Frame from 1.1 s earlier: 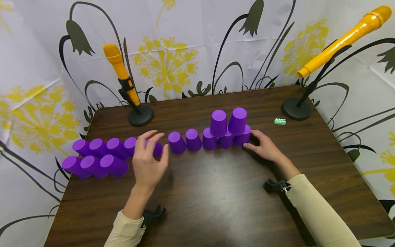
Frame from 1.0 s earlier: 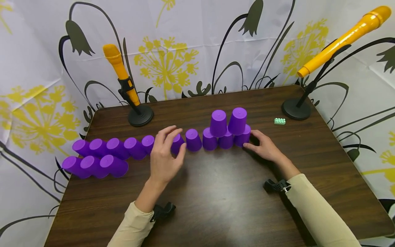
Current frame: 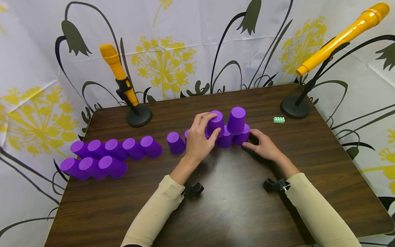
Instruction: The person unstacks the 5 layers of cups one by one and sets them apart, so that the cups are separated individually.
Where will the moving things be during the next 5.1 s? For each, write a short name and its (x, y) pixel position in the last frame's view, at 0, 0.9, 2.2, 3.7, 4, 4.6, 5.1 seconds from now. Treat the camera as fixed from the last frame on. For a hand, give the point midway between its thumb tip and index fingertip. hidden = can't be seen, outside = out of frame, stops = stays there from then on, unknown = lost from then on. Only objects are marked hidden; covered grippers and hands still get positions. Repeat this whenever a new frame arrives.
purple plastic cup: (216, 123) (135, 163) (130, 164) stops
purple plastic cup: (236, 120) (236, 120) (236, 120) (237, 120) (229, 122) (153, 154) (149, 160)
left hand: (210, 122) (128, 160) (114, 157) (231, 117) (222, 119) (145, 151) (142, 158)

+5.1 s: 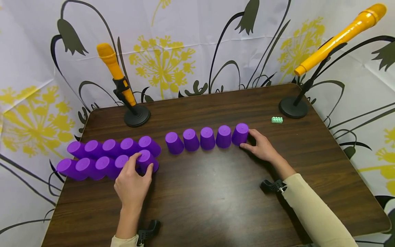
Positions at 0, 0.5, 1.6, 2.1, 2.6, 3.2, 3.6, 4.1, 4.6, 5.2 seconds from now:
purple plastic cup: (175, 143) (175, 143) (175, 143) (175, 142) (172, 147) (98, 178) (73, 188) (70, 189) (69, 188) (66, 186)
left hand: (140, 158) (139, 161) (166, 142) (168, 139) (164, 145) (86, 178) (61, 183) (58, 184) (57, 182) (173, 148)

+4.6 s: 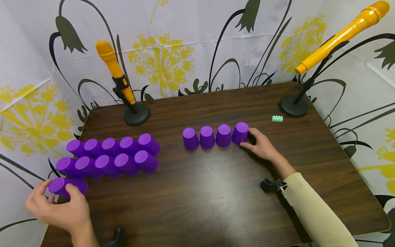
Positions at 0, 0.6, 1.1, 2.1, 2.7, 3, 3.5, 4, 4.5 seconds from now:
purple plastic cup: (191, 139) (191, 139) (191, 139) (138, 166) (84, 187) (88, 185) (88, 185) (85, 183) (85, 183)
left hand: (56, 181) (172, 147) (186, 138) (127, 164) (72, 180) (77, 180) (72, 183) (125, 162) (188, 145)

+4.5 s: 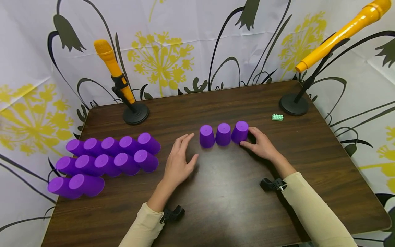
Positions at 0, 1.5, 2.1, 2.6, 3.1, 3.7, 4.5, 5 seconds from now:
purple plastic cup: (207, 136) (162, 165) (106, 181) (106, 182) (106, 184) (104, 181) stops
left hand: (188, 144) (151, 164) (97, 177) (96, 179) (92, 180) (149, 157) (216, 138) (217, 137)

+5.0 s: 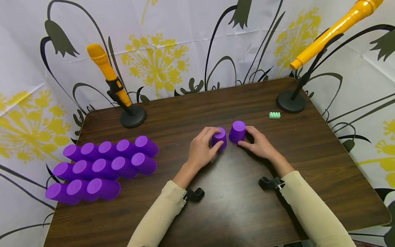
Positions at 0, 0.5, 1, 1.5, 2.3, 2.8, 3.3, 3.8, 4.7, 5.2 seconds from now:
purple plastic cup: (219, 139) (189, 160) (129, 184) (125, 185) stops
purple plastic cup: (237, 132) (237, 132) (237, 132) (237, 132) (237, 132) (236, 132) (211, 144) (162, 173) (141, 181) (142, 181)
left hand: (214, 137) (183, 157) (121, 180) (115, 182) stops

